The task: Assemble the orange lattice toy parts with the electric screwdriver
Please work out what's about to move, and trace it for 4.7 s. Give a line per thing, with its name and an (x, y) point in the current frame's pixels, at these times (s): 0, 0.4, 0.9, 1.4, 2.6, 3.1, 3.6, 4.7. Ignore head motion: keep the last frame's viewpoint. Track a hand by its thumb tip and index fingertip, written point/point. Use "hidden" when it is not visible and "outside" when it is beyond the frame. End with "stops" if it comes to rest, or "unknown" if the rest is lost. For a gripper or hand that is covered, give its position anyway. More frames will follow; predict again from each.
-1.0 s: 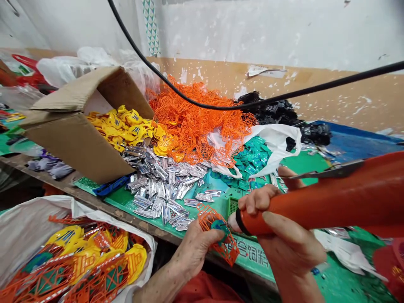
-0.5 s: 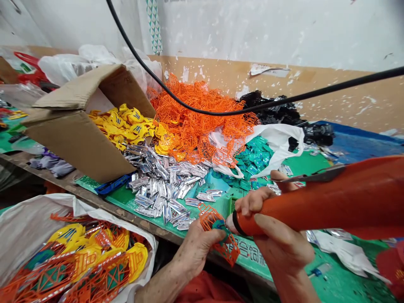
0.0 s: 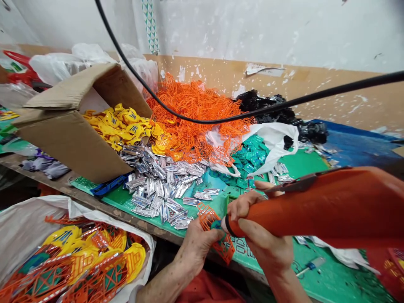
orange electric screwdriver: (319, 209) (332, 192) (298, 168) (289, 169) (350, 180) (340, 196) (337, 204) (300, 172)
left hand: (230, 232)/(228, 223) (228, 233)/(226, 223) (223, 229)/(220, 221) (223, 229)/(220, 220) (218, 223)/(215, 214) stops
right hand: (238, 215)/(259, 185) (261, 207)/(280, 171) (258, 177)/(265, 176) (253, 178)/(256, 180) (278, 195)/(293, 166) (258, 209)/(281, 177) (256, 213)/(276, 180) (257, 179)/(264, 180)

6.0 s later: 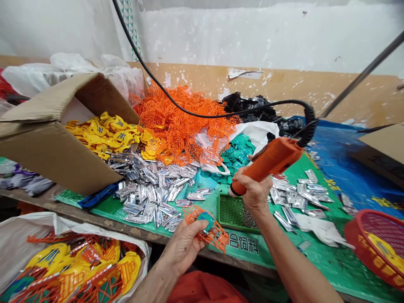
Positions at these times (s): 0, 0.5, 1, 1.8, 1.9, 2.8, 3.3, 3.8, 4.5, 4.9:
orange electric screwdriver: (266, 164) (297, 184) (283, 189) (283, 199) (270, 202) (305, 170) (271, 164) (266, 164) (264, 166) (281, 162)
right hand: (237, 174)/(240, 173) (251, 202)/(264, 169) (237, 208)/(251, 176) (225, 216)/(241, 182) (216, 222)/(228, 189) (253, 182)/(265, 163) (239, 175)/(242, 176) (236, 175)/(239, 176) (233, 176)/(238, 175) (244, 175)/(251, 167)

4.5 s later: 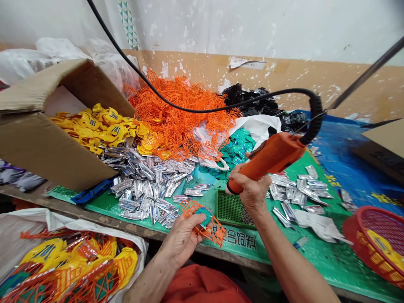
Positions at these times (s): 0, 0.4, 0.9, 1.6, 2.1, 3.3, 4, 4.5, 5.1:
orange electric screwdriver: (266, 162) (287, 160) hidden hidden hidden (311, 153) (364, 177) stops
orange lattice toy part with teal insert: (205, 222) (203, 222) (203, 222) (203, 222) (202, 222) (182, 225) (165, 233) (175, 231) (190, 222)
silver plastic toy piece: hidden hidden hidden hidden hidden (199, 211) (194, 206) (191, 228) hidden
left hand: (205, 215)/(200, 210) (205, 213)/(200, 210) (205, 214)/(202, 209) (206, 213)/(203, 208) (207, 212)/(205, 209) (182, 224)/(181, 210) (164, 223)/(172, 214) (182, 228)/(181, 209) (193, 245)/(198, 221)
right hand: (232, 172)/(237, 171) (243, 171)/(251, 163) (243, 203)/(257, 165) (237, 203)/(249, 168) (224, 212)/(239, 176) (268, 163)/(287, 154) (201, 206)/(201, 212) (193, 224)/(196, 213) (194, 242)/(194, 227)

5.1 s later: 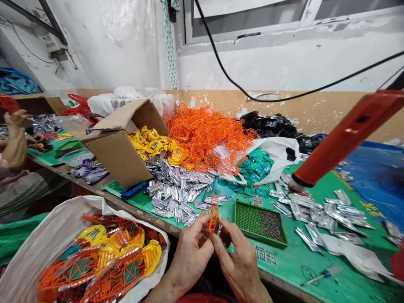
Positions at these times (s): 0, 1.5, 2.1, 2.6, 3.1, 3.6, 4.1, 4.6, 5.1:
orange lattice toy part with teal insert: (212, 219) (223, 233) (224, 235) (224, 234) (223, 233) (222, 233) (226, 229) (225, 231) (227, 233)
left hand: (214, 240)/(218, 221) (213, 255)/(234, 249) (214, 256)/(231, 255) (219, 255)/(232, 257) (220, 254)/(231, 256) (220, 254)/(230, 256) (207, 242)/(218, 244) (212, 245)/(222, 250) (222, 252)/(230, 251)
right hand: (215, 236)/(216, 221) (236, 253)/(231, 259) (233, 256)/(229, 261) (232, 256)/(230, 260) (234, 253)/(231, 262) (231, 252)/(224, 260) (237, 257)/(229, 245) (237, 254)/(230, 246) (234, 255)/(233, 248)

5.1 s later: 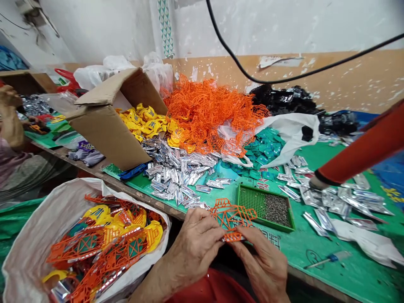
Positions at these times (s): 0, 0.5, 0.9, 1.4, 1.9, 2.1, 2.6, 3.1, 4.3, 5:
orange electric screwdriver: (366, 150) (366, 150) (366, 150) (366, 150) (366, 150) (366, 150) (366, 150) (366, 150) (341, 122) (299, 146)
orange lattice toy part with teal insert: (229, 218) (231, 221) (230, 221) (232, 224) (229, 226) (228, 227) (230, 227) (233, 228) (221, 227) (221, 221)
silver plastic toy piece: (231, 237) (233, 242) (232, 242) (234, 245) (230, 247) (228, 248) (235, 250) (242, 252) (221, 216) (224, 210)
left hand: (222, 238)/(231, 237) (223, 242)/(232, 243) (223, 241)/(230, 246) (225, 244)/(232, 249) (217, 245)/(230, 249) (215, 246)/(229, 249) (225, 251)/(239, 254) (222, 254)/(249, 248) (229, 219)/(233, 216) (233, 215)/(235, 220)
right hand: (235, 240)/(234, 233) (238, 242)/(235, 236) (238, 240)/(233, 234) (237, 241)/(237, 241) (243, 245)/(236, 240) (241, 246)/(235, 247) (244, 249)/(239, 252) (250, 248)/(261, 237) (293, 135)/(306, 120) (262, 155)/(269, 151)

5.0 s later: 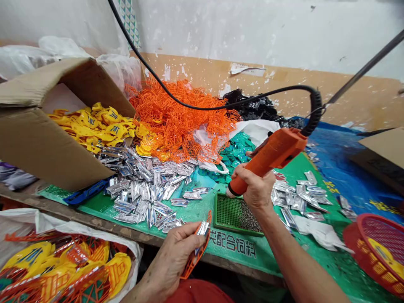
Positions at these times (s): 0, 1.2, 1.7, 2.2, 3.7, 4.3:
orange electric screwdriver: (268, 160) (275, 158) (295, 179) (292, 182) (295, 184) (306, 194)
left hand: (211, 237)/(213, 240) (212, 236)/(217, 236) (212, 236)/(216, 235) (214, 237)/(218, 233) (214, 238)/(221, 235) (219, 243)/(224, 232)
right hand: (237, 167)/(243, 161) (240, 166)/(248, 155) (246, 193)/(255, 168) (242, 196)/(251, 163) (240, 199)/(250, 170) (228, 205)/(241, 175)

